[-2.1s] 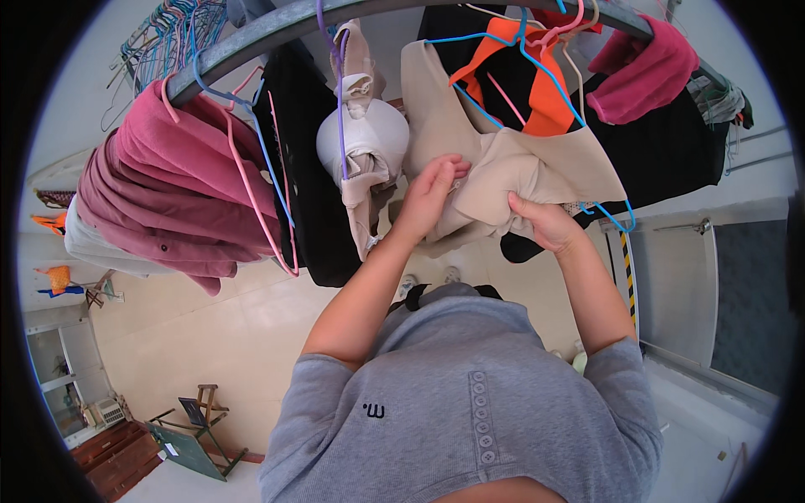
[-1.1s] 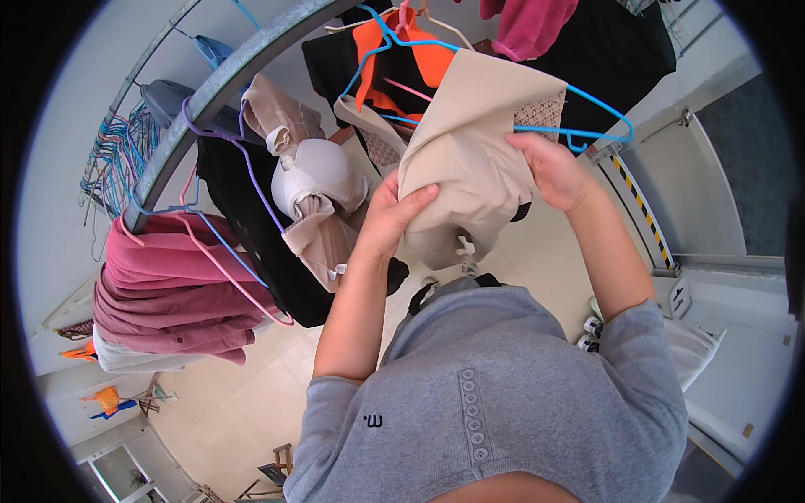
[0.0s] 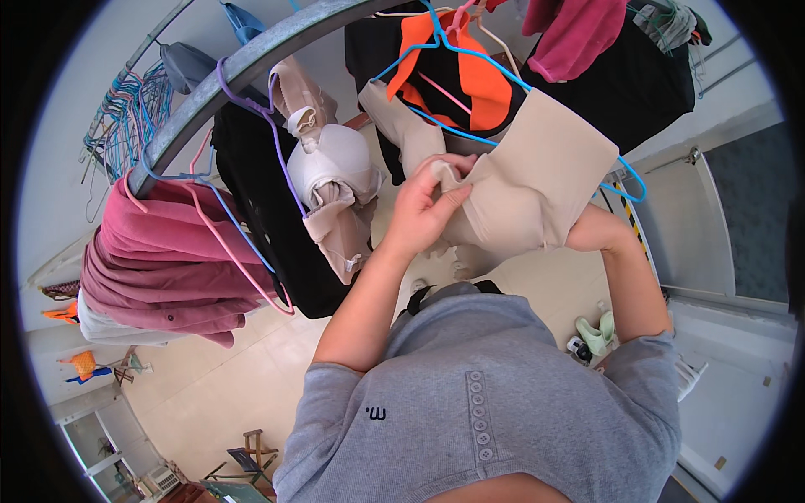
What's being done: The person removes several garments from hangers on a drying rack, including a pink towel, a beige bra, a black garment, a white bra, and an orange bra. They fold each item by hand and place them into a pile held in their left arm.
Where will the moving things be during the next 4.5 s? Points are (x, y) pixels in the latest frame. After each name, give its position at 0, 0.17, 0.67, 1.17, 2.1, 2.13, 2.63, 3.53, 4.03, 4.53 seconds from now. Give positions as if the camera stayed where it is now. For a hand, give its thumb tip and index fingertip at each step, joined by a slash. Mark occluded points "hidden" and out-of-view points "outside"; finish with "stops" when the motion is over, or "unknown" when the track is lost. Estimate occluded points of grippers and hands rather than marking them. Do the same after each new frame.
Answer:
beige zip-front shapewear top: (503, 195) (503, 200) (494, 184) (497, 192) (496, 184) (496, 184) (499, 178) (511, 180) (497, 181) (495, 184)
bright blue hanger: (484, 98) (488, 96) (479, 89) (472, 104) (471, 100) (471, 100) (470, 98) (474, 92) (468, 98) (467, 98)
left hand: (463, 185)/(463, 173) (483, 189)/(495, 180) (428, 154)/(440, 146) (472, 173)/(493, 176) (497, 205)/(496, 180) (496, 205)/(493, 176) (489, 213)/(489, 171) (497, 196)/(486, 172) (454, 165)/(466, 175) (474, 183)/(474, 181)
right hand: (536, 239)/(522, 207) (531, 239)/(516, 210) (547, 226)/(528, 206) (523, 222)/(505, 200) (512, 207)/(502, 180) (513, 208)/(503, 179) (518, 208)/(492, 175) (526, 178)/(527, 145) (530, 184)/(513, 166) (504, 207)/(494, 172)

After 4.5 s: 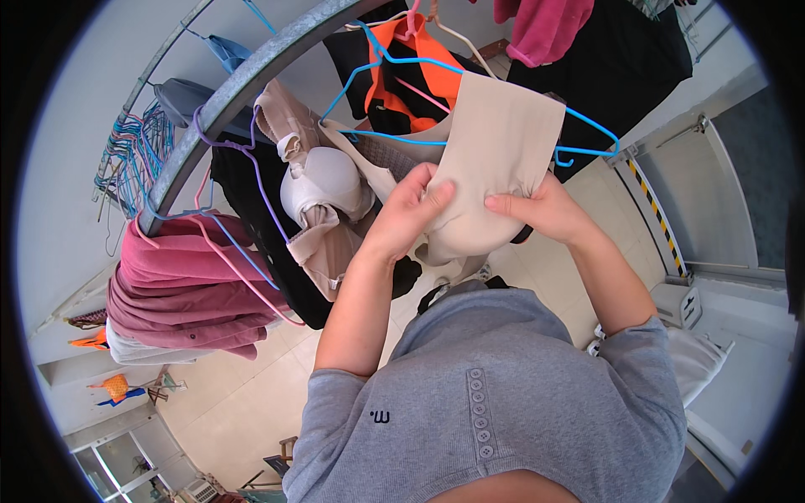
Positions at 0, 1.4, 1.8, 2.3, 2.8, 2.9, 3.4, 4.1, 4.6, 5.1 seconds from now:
beige zip-front shapewear top: (478, 182) (470, 198) (462, 198) (463, 205) (458, 214) (459, 217) (499, 268) (533, 326) (558, 401) (509, 405)
bright blue hanger: (438, 101) (410, 100) (400, 95) (403, 93) (395, 107) (391, 106) (406, 134) (449, 165) stops
left hand: (455, 185)/(458, 182) (431, 188)/(448, 179) (410, 171)/(428, 166) (419, 178)/(429, 181) (420, 188)/(431, 194) (420, 190)/(431, 196) (472, 285)/(483, 264) (512, 343)/(531, 312) (580, 387)/(580, 331) (477, 384)/(512, 379)
right hand: (488, 205)/(477, 170) (502, 201)/(484, 185) (503, 193)/(484, 190) (484, 226)/(473, 198) (474, 228)/(467, 209) (477, 236)/(470, 214) (587, 273)/(551, 215) (540, 364)/(527, 329) (588, 339)/(550, 342) (528, 428)/(508, 416)

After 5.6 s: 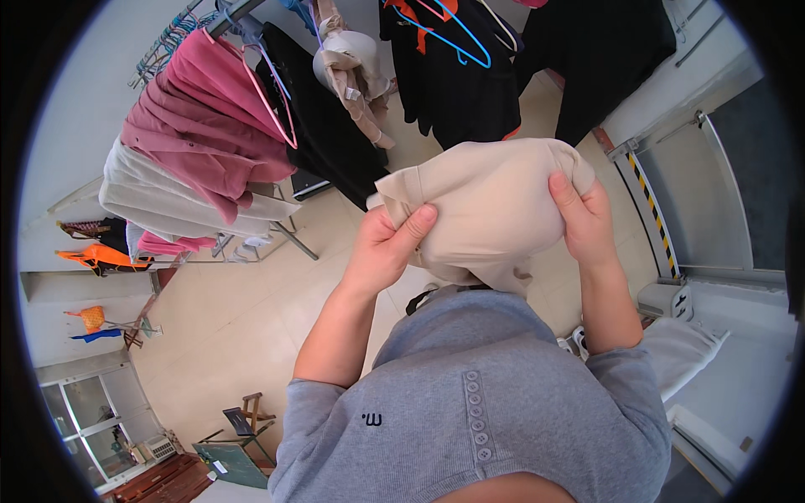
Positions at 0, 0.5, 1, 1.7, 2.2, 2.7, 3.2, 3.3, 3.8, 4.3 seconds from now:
beige zip-front shapewear top: (484, 211) (483, 224) (476, 241) (481, 234) (503, 235) (498, 231) (460, 215) (465, 209) (495, 215) (486, 209)
left hand: (429, 213)/(446, 199) (439, 226)/(458, 194) (411, 204)/(393, 203) (457, 226)/(472, 200) (421, 211)/(465, 190) (426, 192)/(476, 180) (366, 163)/(422, 151) (370, 160)/(423, 148) (396, 177)/(452, 158) (405, 192)/(444, 170)
right hand: (554, 175)/(535, 157) (556, 198)/(527, 169) (516, 271)/(493, 210) (532, 227)/(517, 183) (587, 161)/(553, 157) (587, 153)/(556, 152) (536, 247)/(493, 209) (551, 240)/(508, 200) (571, 174)/(525, 153) (566, 146)/(535, 138)

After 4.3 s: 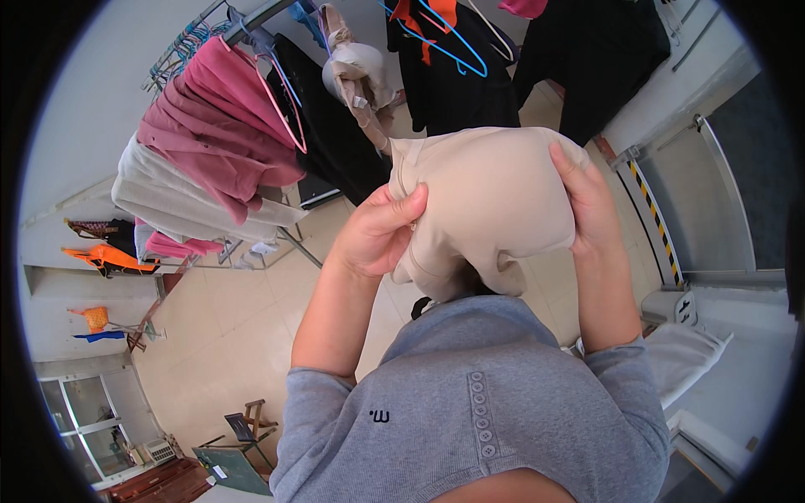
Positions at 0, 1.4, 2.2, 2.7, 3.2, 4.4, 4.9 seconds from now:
beige zip-front shapewear top: (484, 204) (492, 215) (485, 208) (484, 206) (482, 217) (594, 258) (535, 222)
left hand: (409, 187)/(445, 169) (460, 242)/(475, 187) (426, 216)/(455, 184) (421, 178)/(445, 160) (448, 149)/(470, 148) (451, 235)/(482, 241) (386, 268)/(410, 207)
right hand: (558, 145)/(529, 139) (562, 182)/(540, 157) (578, 173)/(552, 150) (588, 153)/(554, 143) (547, 211)/(532, 166) unknown

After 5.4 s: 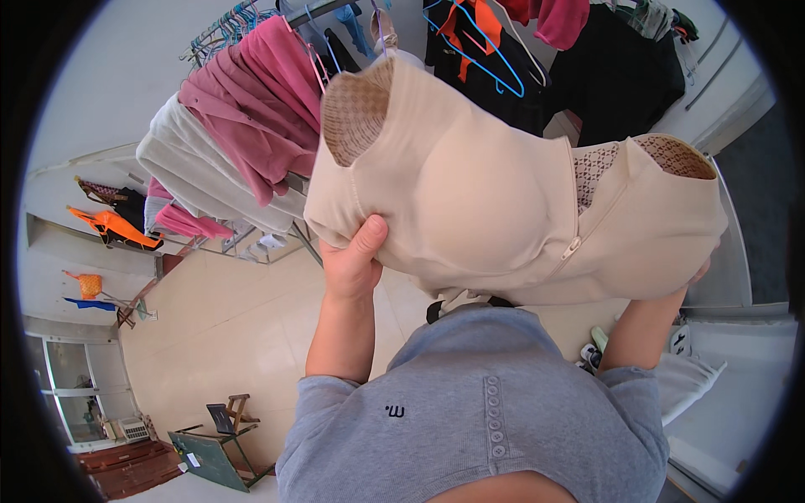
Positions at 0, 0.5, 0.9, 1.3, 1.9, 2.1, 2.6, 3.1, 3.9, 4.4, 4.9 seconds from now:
beige zip-front shapewear top: (528, 214) (575, 271) (602, 295) (560, 224) (521, 154) (516, 137) (517, 134) (554, 103) (538, 175) (531, 192) (496, 211)
left hand: (357, 215)/(354, 175) (414, 237)/(405, 237) (529, 236)/(533, 239) (406, 133)/(454, 123) (374, 40)/(434, 45) (372, 23)/(420, 44) outside/(503, 4) (338, 33)/(390, 12) (438, 63)/(440, 62) (396, 88)/(443, 106) (492, 249)/(491, 192)

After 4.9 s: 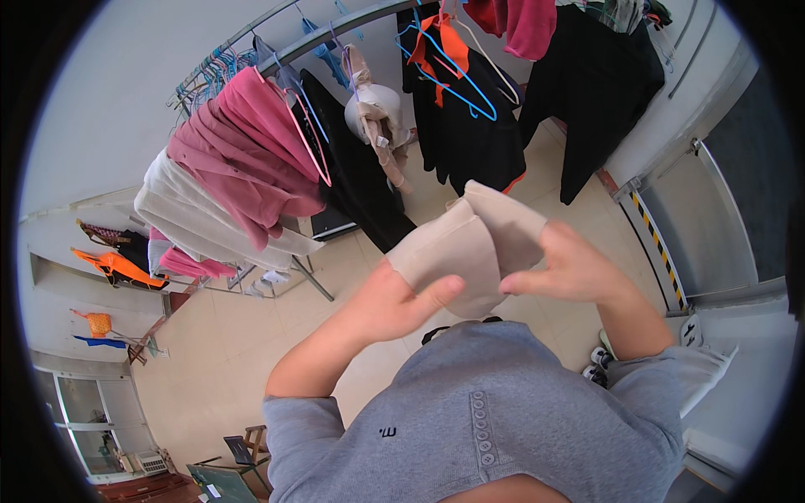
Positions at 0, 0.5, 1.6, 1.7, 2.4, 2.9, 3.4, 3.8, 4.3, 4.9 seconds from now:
beige zip-front shapewear top: (468, 249) (418, 278) (300, 345) (328, 337) (500, 201) (482, 196) (482, 208) (469, 217) (477, 205) (484, 225)
cream hanger: hidden hidden (468, 35) (477, 38) (477, 57) (476, 50) (492, 40) (531, 18) (539, 14) (538, 26)
dark navy garment: (508, 96) (508, 96) hidden hidden (543, 92) (529, 120) (517, 98) (508, 121) (513, 116) (548, 143)
left hand: (464, 288)/(463, 230) (388, 317)/(395, 288) (177, 354)/(202, 400) (230, 304)/(254, 364) (551, 124)/(530, 86) (531, 121)/(519, 111) (536, 140)/(528, 135) (508, 137)/(489, 132) (504, 123)/(473, 112) (516, 155)/(513, 146)
right hand: (507, 278)/(493, 203) (434, 281)/(412, 266) (460, 67)/(464, 46) (486, 56)/(492, 38) (509, 73)/(513, 78) (510, 74)/(515, 76) (532, 57)/(521, 44) (567, 6)/(559, 4) outside (588, 25)/(574, 19)

